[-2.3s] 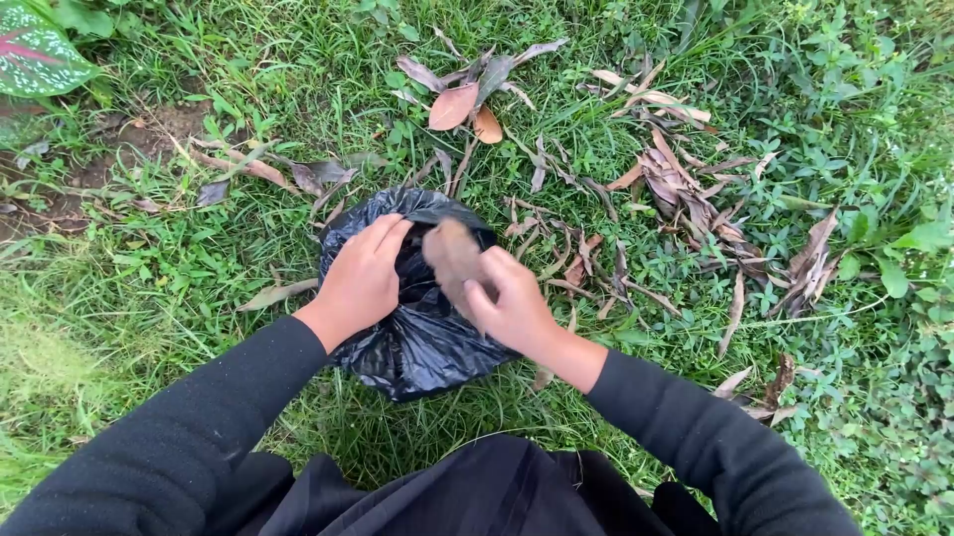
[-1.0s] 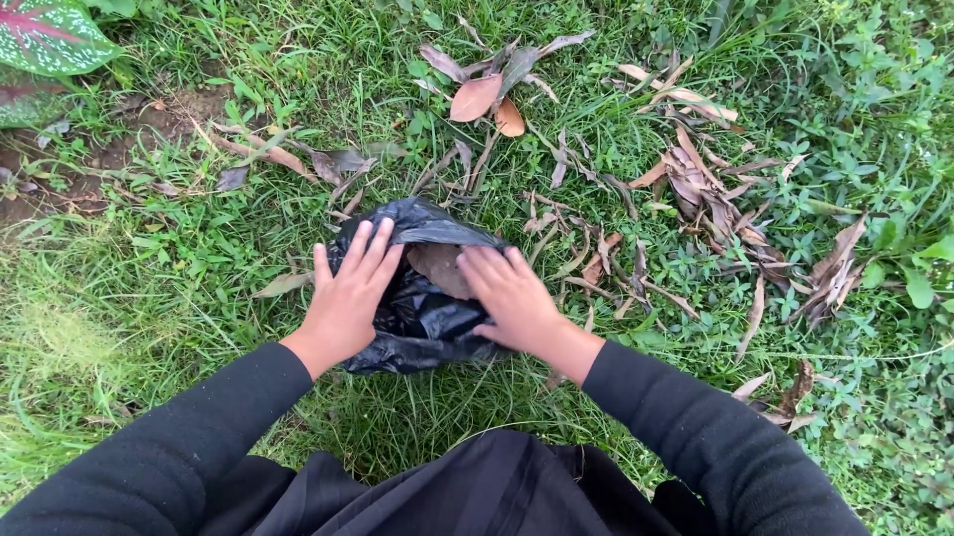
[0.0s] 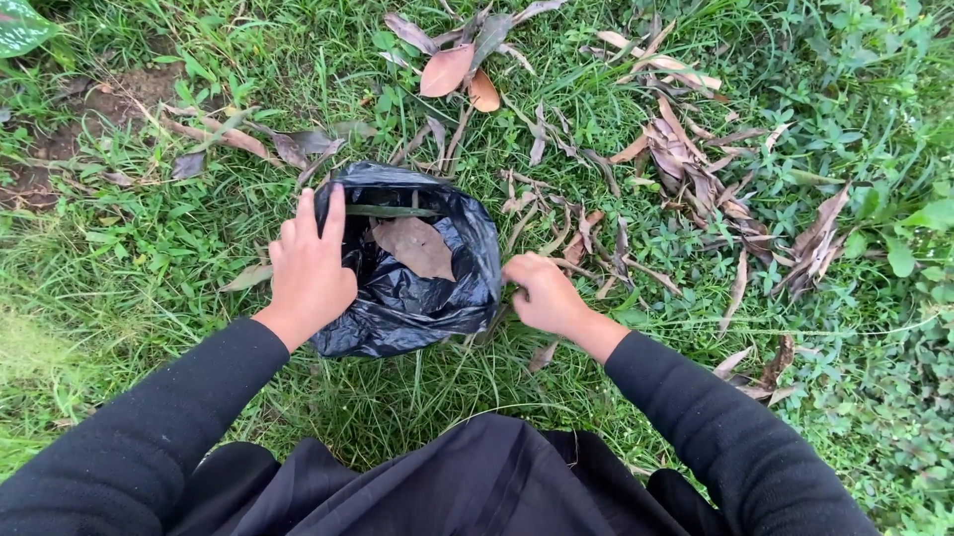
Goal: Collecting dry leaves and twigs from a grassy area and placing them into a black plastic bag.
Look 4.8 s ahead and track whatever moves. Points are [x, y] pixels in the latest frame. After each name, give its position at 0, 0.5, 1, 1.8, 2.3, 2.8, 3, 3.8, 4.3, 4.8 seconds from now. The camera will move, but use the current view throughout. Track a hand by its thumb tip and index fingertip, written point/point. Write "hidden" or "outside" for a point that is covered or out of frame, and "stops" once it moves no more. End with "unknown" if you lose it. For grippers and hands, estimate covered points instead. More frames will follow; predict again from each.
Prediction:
long green leaf: [498, 316] [534, 276] [507, 222] [419, 269] [445, 256] stops
long thin tan leaf: [546, 353] [546, 353] [546, 353] [546, 353] [546, 353] [546, 353] [563, 338] [568, 237] [459, 232] [458, 256]
left hand: [332, 273]/[335, 188] [359, 262]/[399, 210] [382, 251]/[398, 203] [386, 258]/[400, 215] [451, 259]/[471, 218] [537, 275]/[560, 246] [539, 275]/[559, 253] [488, 281]/[511, 235] [394, 271]/[427, 219] [425, 258]/[458, 214]
right hand: [521, 291]/[503, 287] [558, 273]/[551, 270] [563, 234]/[543, 222] [463, 260]/[453, 234] [562, 237]/[556, 220] [592, 304]/[576, 300] [588, 305]/[582, 299] [606, 214]/[599, 207] [504, 245]/[499, 234] [554, 218]/[544, 204]

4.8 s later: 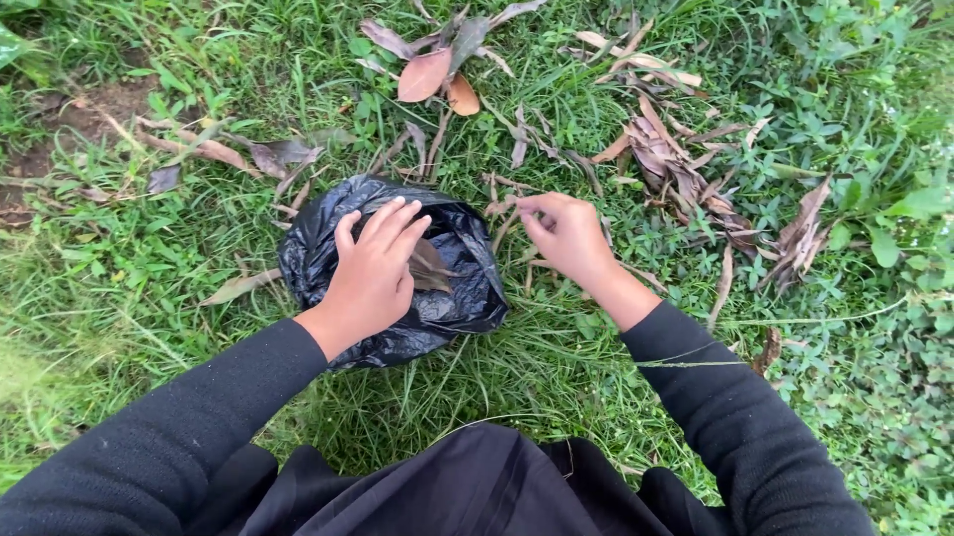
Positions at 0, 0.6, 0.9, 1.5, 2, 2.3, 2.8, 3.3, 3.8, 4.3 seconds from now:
small narrow brown leaf: [540, 264] [545, 267] [544, 259] [467, 237] hidden hidden hidden hidden hidden hidden
narrow pale yellow leaf: hidden hidden hidden hidden hidden hidden hidden [539, 194] [553, 138] [476, 218]
left hand: [396, 268]/[427, 222] [499, 254]/[525, 217] [499, 250]/[520, 215] [387, 217]/[416, 190] [355, 188]/[373, 161] [437, 161]/[457, 135] [539, 189]/[547, 170] [502, 184]/[512, 172] [429, 181]/[452, 165] [405, 212]/[424, 184]
right hand: [528, 222]/[517, 209] [568, 286]/[572, 274] [570, 275]/[570, 268] [497, 242]/[487, 231] [462, 215]/[459, 207] [568, 177]/[566, 175] [572, 254]/[555, 223] [559, 209]/[560, 212] [600, 135]/[591, 135] [519, 200]/[511, 206]

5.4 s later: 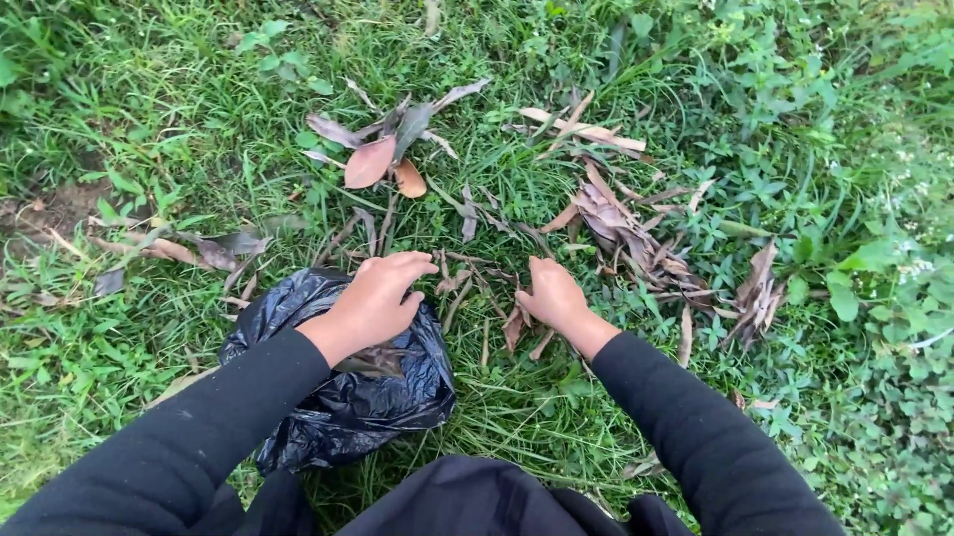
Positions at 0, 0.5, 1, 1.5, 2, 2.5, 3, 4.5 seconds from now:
curled reddish-brown leaf: [514, 326] [514, 326] [514, 335] [487, 280] [366, 347] stops
bunch of olive and brown leaves: hidden hidden hidden hidden hidden [444, 297] [447, 301] [373, 358]
left hand: [417, 294]/[433, 269] [447, 299]/[463, 277] [432, 300]/[447, 279] [370, 291]/[386, 262] [333, 316]/[337, 284] [364, 304]/[367, 275] [393, 294]/[400, 270] [333, 319]/[344, 292]
right hand: [521, 297]/[533, 264] [515, 306]/[523, 296] [533, 312]/[523, 310] [526, 260]/[514, 249] [409, 348]/[401, 325] [469, 293]/[457, 286] [467, 300]/[437, 284] [383, 347]/[369, 334]

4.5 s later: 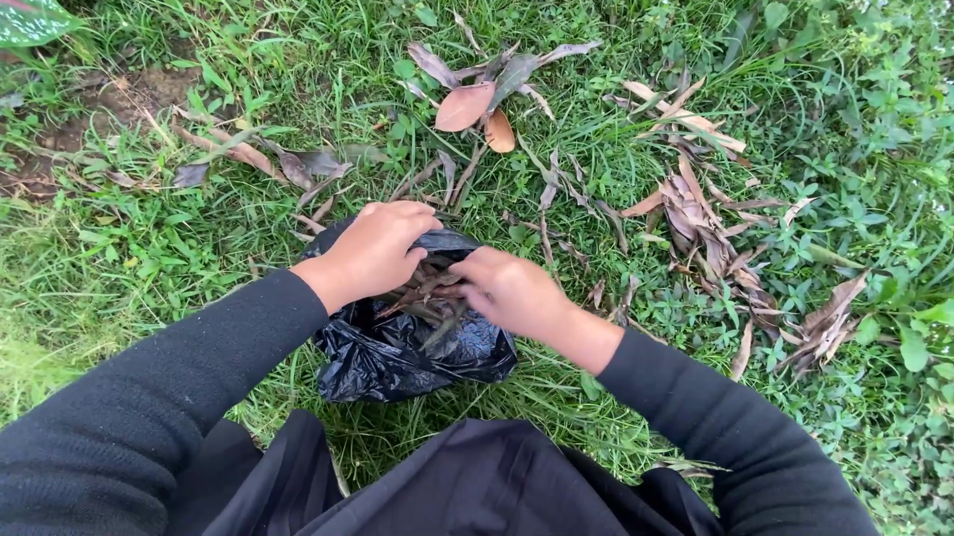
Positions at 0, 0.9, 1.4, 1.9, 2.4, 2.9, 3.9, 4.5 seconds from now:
bunch of twigs and tan leaves: hidden [539, 241] [552, 238] [587, 240] [589, 216] [450, 286] hidden hidden
left hand: [422, 254]/[435, 229] [493, 242]/[506, 224] [485, 237]/[500, 221] [462, 237]/[477, 217] [436, 246]/[452, 223] [400, 254]/[422, 236] [502, 270]/[528, 269] [536, 284]/[559, 284]
right hand: [465, 292]/[453, 276] [537, 275]/[550, 246] [562, 250]/[565, 251] [605, 243]/[604, 250] [605, 225]/[596, 221] [458, 295]/[446, 282] [617, 309]/[610, 276] [598, 336]/[600, 301]

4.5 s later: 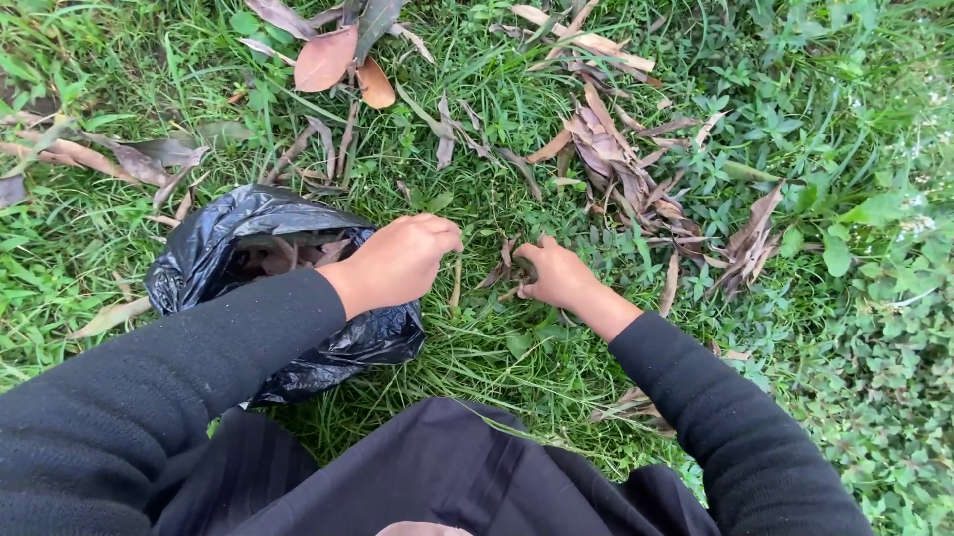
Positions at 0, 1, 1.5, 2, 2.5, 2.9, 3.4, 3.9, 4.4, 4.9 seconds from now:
bunch of thin dry leaves: [519, 271] [392, 248] [304, 291] [329, 298] hidden hidden hidden hidden hidden hidden
bunch of short brown leaves: hidden hidden [476, 271] [476, 271] [488, 274] [494, 276] [498, 274] [464, 282] [462, 269] [408, 227]
left hand: [430, 253]/[457, 248] [299, 222]/[323, 200] [238, 222]/[264, 199] [323, 226]/[346, 213] [423, 243]/[445, 239] [418, 247]/[440, 242] [399, 245]/[418, 238] [382, 247]/[401, 238] [355, 242]/[375, 230] [285, 234]/[301, 200]
right hand: [519, 293]/[518, 256] [417, 234]/[409, 214] [340, 289]/[305, 249] [476, 191]/[461, 179] [523, 282]/[468, 266] [518, 273]/[505, 271] [513, 271]/[506, 267] [462, 288]/[464, 282] [476, 275]/[472, 268] [394, 239]/[410, 254]

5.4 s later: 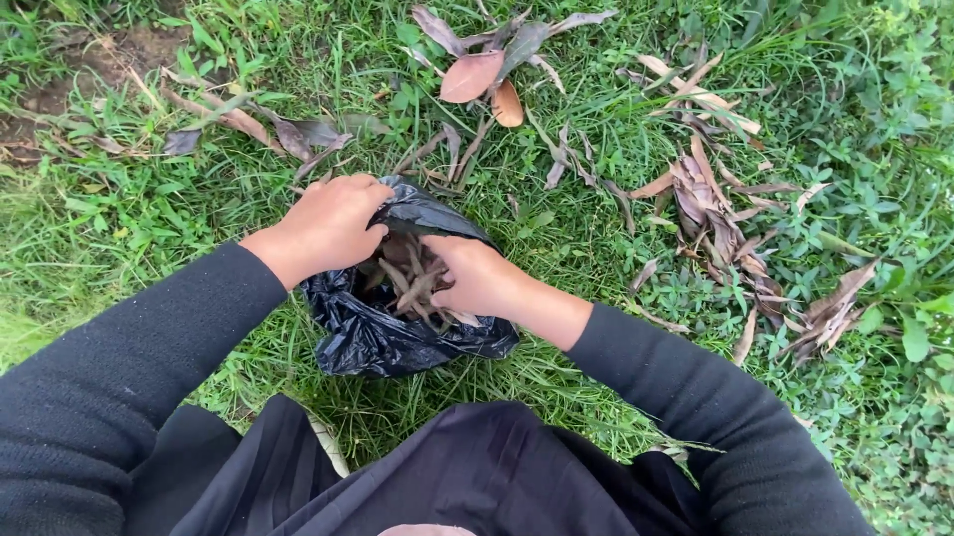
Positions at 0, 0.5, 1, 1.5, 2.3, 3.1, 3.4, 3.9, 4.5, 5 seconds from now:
black plastic bag: [408, 283] [416, 278] [416, 278] [416, 278] [416, 278] [416, 278] [416, 278] [416, 278] [419, 288] [436, 288]
bunch of short brown leaves: [417, 283] [440, 282] hidden hidden hidden hidden hidden hidden hidden hidden
bunch of grey and green leaves: hidden hidden [643, 292] [650, 294] [644, 195] [588, 145] [558, 134] [578, 150] [435, 252] [466, 261]
left hand: [386, 225]/[386, 192] [435, 223]/[442, 194] [555, 249]/[566, 231] [567, 267]/[576, 252] [562, 248]/[570, 236] [537, 205]/[543, 194] [524, 196]/[532, 187] [490, 185]/[500, 173] [391, 238]/[398, 236] [427, 209]/[447, 215]
right hand: [430, 303]/[423, 237] [600, 216]/[596, 200] [642, 288]/[636, 283] [645, 307]/[646, 311] [645, 205]/[647, 207] [577, 148]/[600, 135] [541, 159]/[576, 152] [581, 182]/[592, 184] [443, 305]/[453, 299] [562, 273]/[544, 249]

